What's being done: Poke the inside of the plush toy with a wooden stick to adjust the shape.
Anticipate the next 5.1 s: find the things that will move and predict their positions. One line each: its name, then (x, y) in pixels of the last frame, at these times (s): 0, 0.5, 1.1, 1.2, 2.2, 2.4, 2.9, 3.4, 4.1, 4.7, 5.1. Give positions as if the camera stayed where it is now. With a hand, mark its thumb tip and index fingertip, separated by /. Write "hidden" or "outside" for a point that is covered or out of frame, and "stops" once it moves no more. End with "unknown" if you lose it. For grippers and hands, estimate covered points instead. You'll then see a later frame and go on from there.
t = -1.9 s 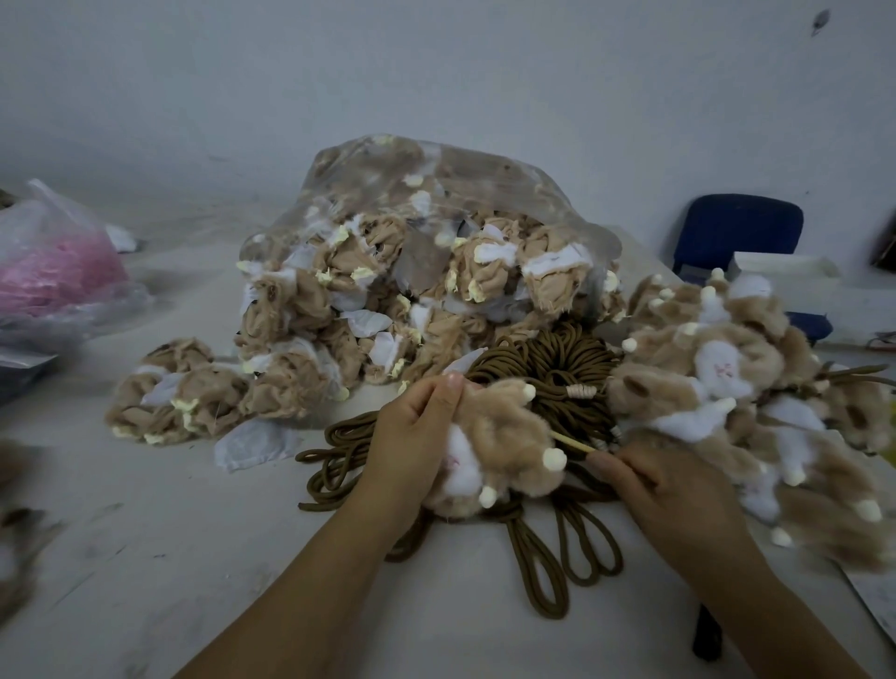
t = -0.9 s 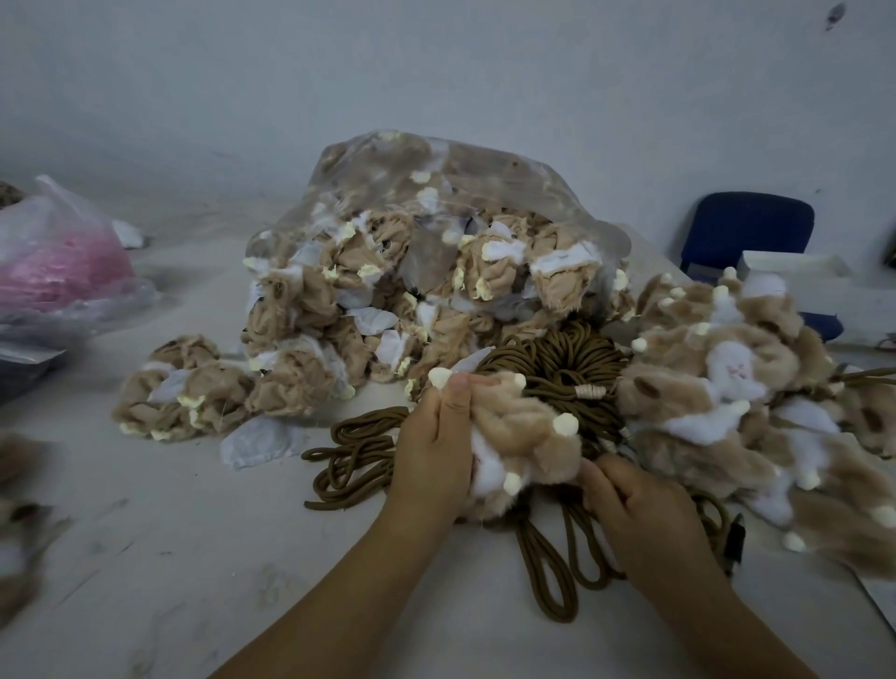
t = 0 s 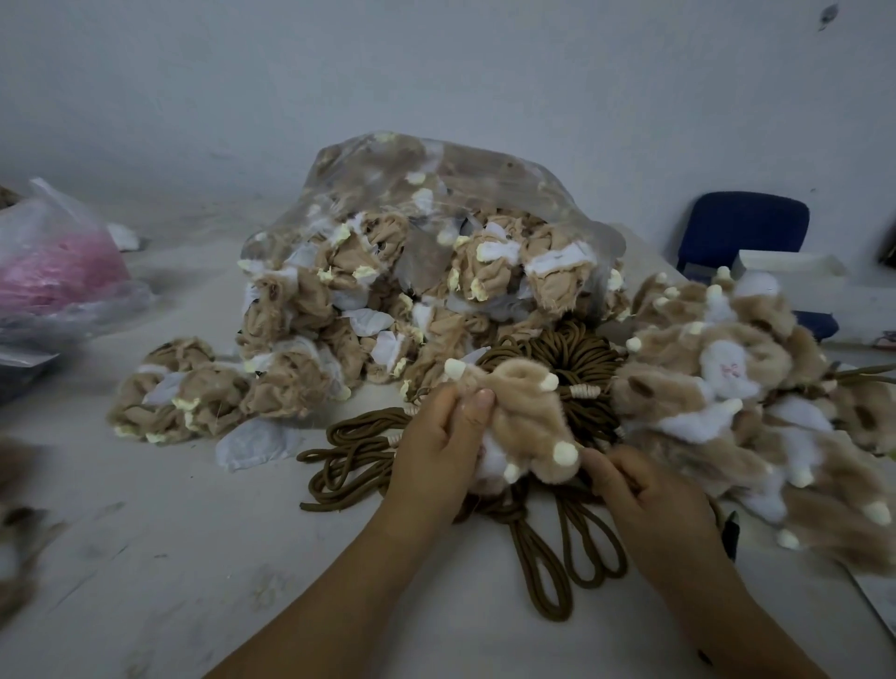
tan and white plush hamster: (512, 423) (478, 401) (507, 444) (519, 449) (534, 447) (533, 446) (547, 450) (545, 454) (531, 451) (442, 418) (456, 428)
thin wooden stick: hidden (559, 416) (560, 386) (515, 410) (554, 367) (551, 369) (576, 358) (535, 386) (588, 348) (556, 435) (556, 446)
left hand: (488, 390)/(496, 405) (447, 372)/(462, 370) (503, 425)/(510, 411) (525, 441)/(532, 426) (553, 459)/(552, 457) (556, 465)/(549, 468) (545, 456)/(544, 451) (542, 463)/(553, 452) (519, 430)/(510, 437) (413, 368)/(425, 366) (430, 374)/(446, 380)
right hand: (594, 461)/(599, 489) (606, 452)/(617, 494) (580, 444)/(588, 477) (550, 462)/(546, 463) (558, 457)/(558, 470) (552, 459)/(552, 461) (571, 445)/(557, 461) (560, 457)/(565, 481) (581, 450)/(569, 469) (611, 462)/(618, 495) (602, 468)/(622, 506)

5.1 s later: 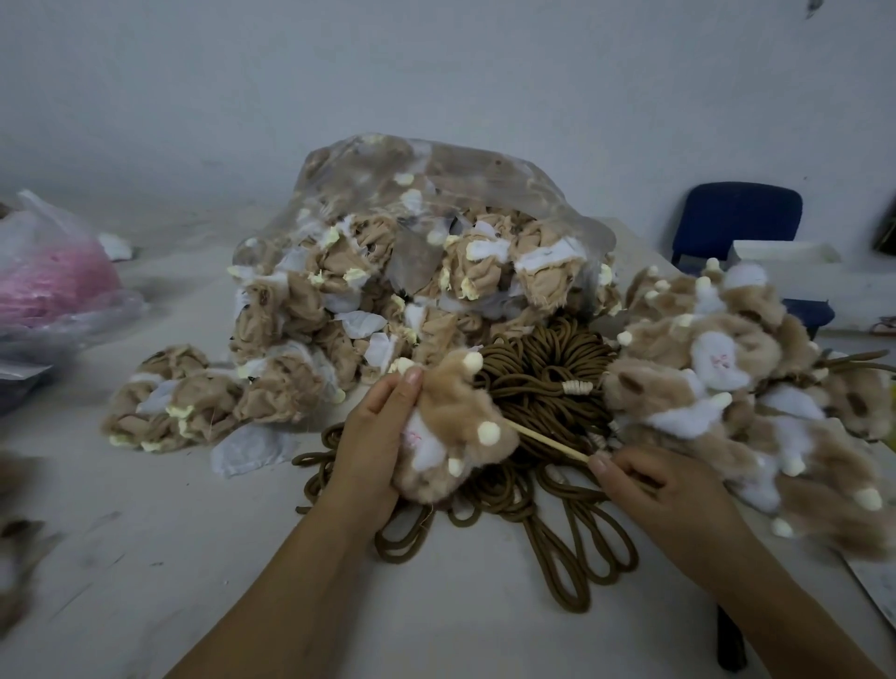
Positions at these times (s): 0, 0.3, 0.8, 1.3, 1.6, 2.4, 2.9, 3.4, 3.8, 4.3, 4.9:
tan and white plush hamster: (448, 427) (442, 415) (434, 409) (475, 429) (513, 442) (512, 417) (501, 445) (501, 440) (509, 435) (498, 437) (503, 442)
thin wooden stick: (549, 442) (541, 433) (540, 411) (552, 441) hidden hidden (546, 465) (552, 441) (543, 447) (548, 446) (547, 429)
left hand: (421, 375)/(438, 380) (402, 365)/(421, 369) (390, 360)/(411, 357) (443, 372)/(456, 383) (474, 393)/(500, 394) (482, 393)/(488, 380) (469, 404)/(488, 409) (467, 375)/(490, 386) (469, 380)/(487, 395) (452, 374)/(484, 384) (473, 382)/(493, 403)
right hand: (595, 463)/(615, 500) (607, 461)/(629, 499) (628, 449)/(644, 488) (585, 456)/(607, 491) (580, 455)/(591, 493) (588, 441)/(599, 489) (579, 477)/(625, 511) (591, 460)/(629, 495) (575, 461)/(595, 505) (581, 461)/(605, 498) (576, 458)/(603, 496)

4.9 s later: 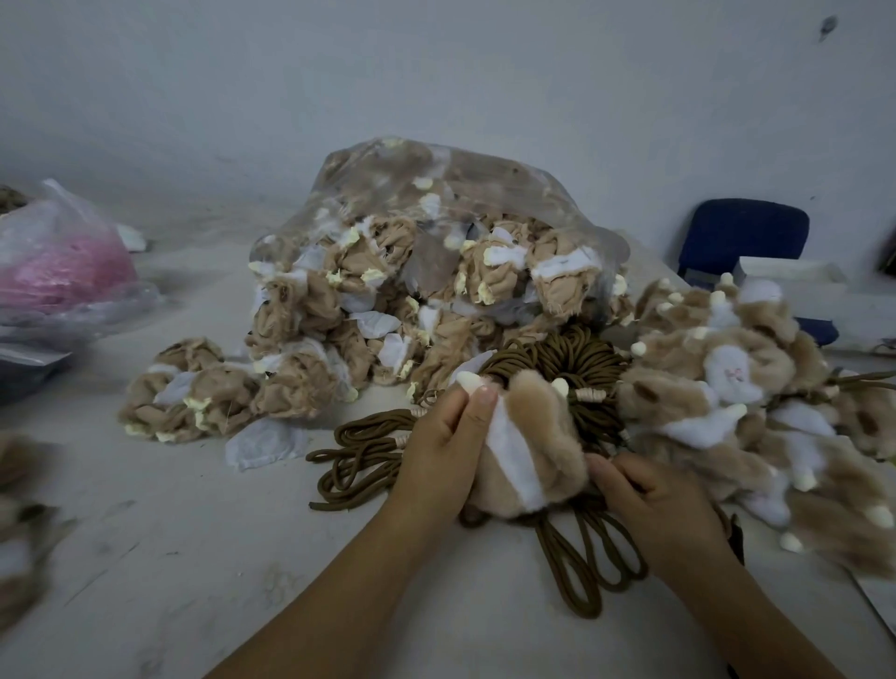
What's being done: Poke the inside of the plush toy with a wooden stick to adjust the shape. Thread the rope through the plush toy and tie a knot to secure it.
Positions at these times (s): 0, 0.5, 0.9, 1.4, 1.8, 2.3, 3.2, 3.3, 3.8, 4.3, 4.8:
tan and white plush hamster: (521, 445) (485, 396) (486, 392) (580, 484) (571, 502) (569, 528) (578, 534) (563, 529) (447, 429) (472, 456) (480, 462)
thin wooden stick: (571, 433) (570, 420) (571, 443) (502, 431) stops
brown rope loop with white binding: (568, 563) (568, 563) (568, 563) (568, 563) (568, 563) (568, 563) (568, 563) (568, 563) (546, 571) (602, 550) (630, 530)
left hand: (493, 385)/(511, 406) (460, 375)/(455, 359) (464, 390)/(457, 356) (550, 459)/(588, 487) (515, 432)/(554, 405) (561, 470)/(580, 463) (591, 473)/(583, 490) (569, 446)/(562, 475) (388, 365)/(408, 383) (433, 393)/(443, 407) (452, 400)/(455, 423)
right hand: (590, 464)/(615, 503) (609, 451)/(626, 495) (586, 467)/(578, 476) (609, 411)/(586, 396) (588, 453)/(591, 445) (573, 463)/(567, 440) (608, 437)/(592, 434) (626, 427)/(615, 419) (515, 510)/(524, 493) (570, 497)/(557, 467) (630, 460)/(602, 466)

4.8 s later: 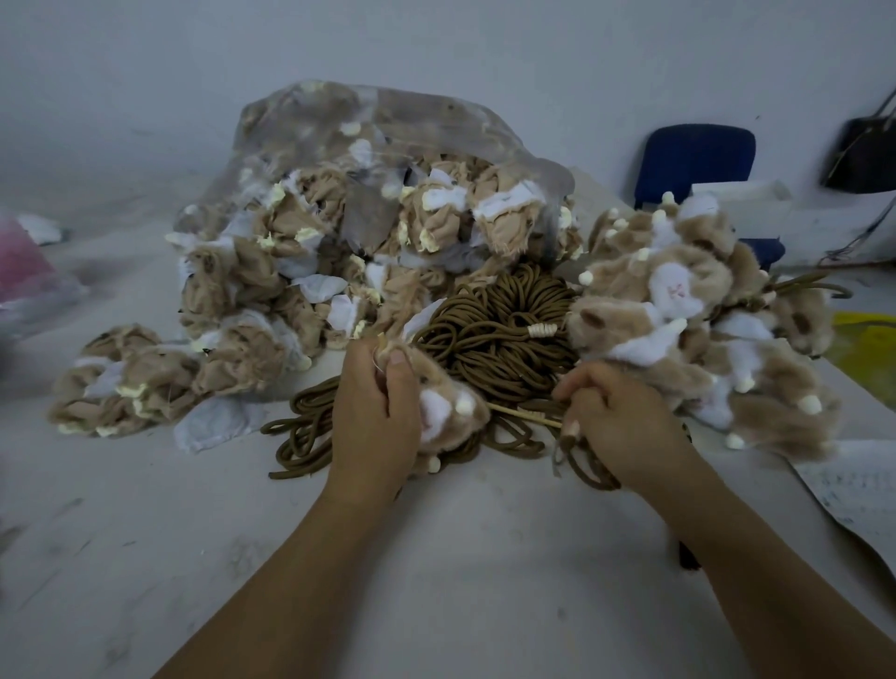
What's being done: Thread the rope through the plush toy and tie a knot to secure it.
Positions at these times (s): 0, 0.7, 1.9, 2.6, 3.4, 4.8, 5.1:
tan and white plush hamster: (431, 409) (488, 447) (478, 454) (480, 456) (482, 456) (480, 458) (475, 473)
brown rope loop with white binding: (581, 451) (557, 415) (538, 418) (542, 420) (543, 423) (534, 422) (537, 434)
left hand: (396, 351)/(401, 373) (508, 400)/(509, 385) (493, 389)/(497, 399) (490, 392)/(495, 401) (502, 405)/(503, 399) (488, 390)/(491, 411) (490, 394)/(495, 422)
right hand: (582, 388)/(557, 397) (551, 376)/(530, 366) (505, 409)/(504, 399) (505, 414)/(507, 409) (512, 401)/(503, 400) (514, 404)/(491, 369) (512, 419)/(486, 377)

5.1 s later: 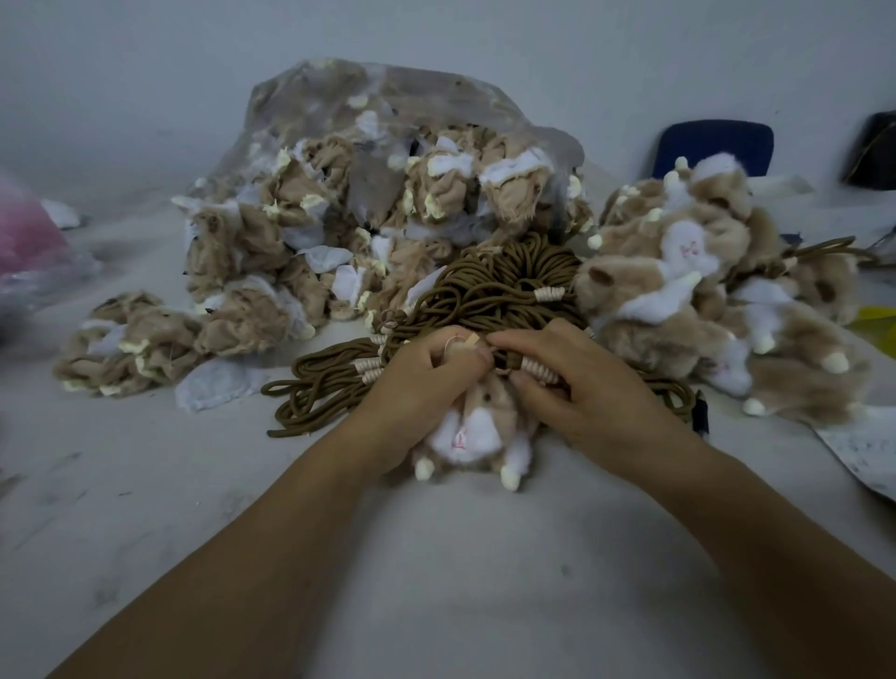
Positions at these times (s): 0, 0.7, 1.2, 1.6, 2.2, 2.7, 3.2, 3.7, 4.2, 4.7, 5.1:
tan and white plush hamster: (476, 423) (486, 420) (487, 429) (488, 422) (500, 423) (504, 421) (503, 421) (507, 426) (495, 417) (507, 436) (509, 446)
brown rope loop with white binding: (540, 374) (552, 403) (561, 432) (567, 431) (571, 431) (581, 446) (584, 453) (567, 371) (564, 360) (576, 353) (571, 357)
left hand: (493, 345)/(497, 368) (514, 348)/(517, 347) (511, 361)/(518, 358) (508, 350)/(517, 345) (510, 358)/(523, 346) (502, 346)/(506, 342) (498, 336)/(506, 326) (502, 342)/(510, 328) (495, 349)/(490, 314) (515, 367)/(526, 370) (523, 366)/(513, 395)
right hand: (516, 371)/(489, 329) (523, 343)/(515, 340) (518, 348)/(515, 354) (523, 346)/(522, 354) (526, 347)/(523, 351) (520, 346)/(500, 348) (527, 342)/(497, 354) (520, 351)/(518, 341) (520, 356)/(531, 342) (530, 351)/(542, 331) (525, 350)/(537, 335)

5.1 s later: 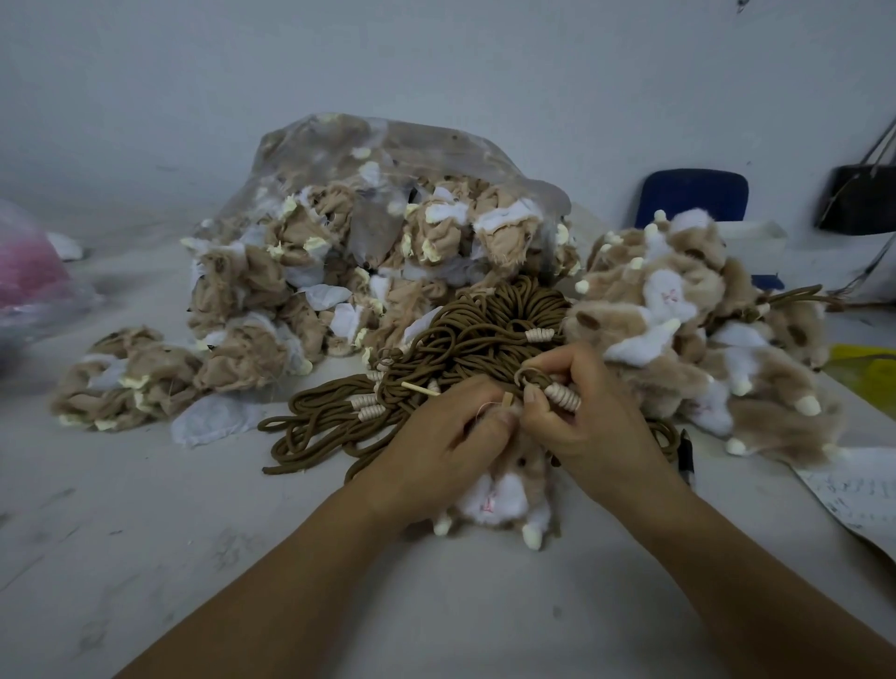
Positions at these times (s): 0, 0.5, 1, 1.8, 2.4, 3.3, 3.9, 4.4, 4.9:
tan and white plush hamster: (501, 484) (462, 518) (449, 518) (443, 501) (460, 429) (600, 245) stops
brown rope loop with white binding: (560, 398) (538, 408) (527, 424) (531, 427) hidden hidden hidden hidden hidden
left hand: (515, 406)/(506, 434) (499, 432)/(493, 457) (490, 435)/(484, 451) (470, 414)/(475, 428) (440, 324)/(456, 340) (454, 372)/(478, 384) (493, 335)/(475, 292) (521, 330)/(509, 324) (578, 326)/(572, 297)
right hand: (517, 391)/(528, 377) (497, 401)/(504, 388) (487, 422)/(483, 405) (487, 424)/(480, 411) (477, 445)/(470, 370) (506, 365)/(500, 383) (529, 374)/(527, 345) (593, 347)/(595, 312) (564, 363)/(559, 378)

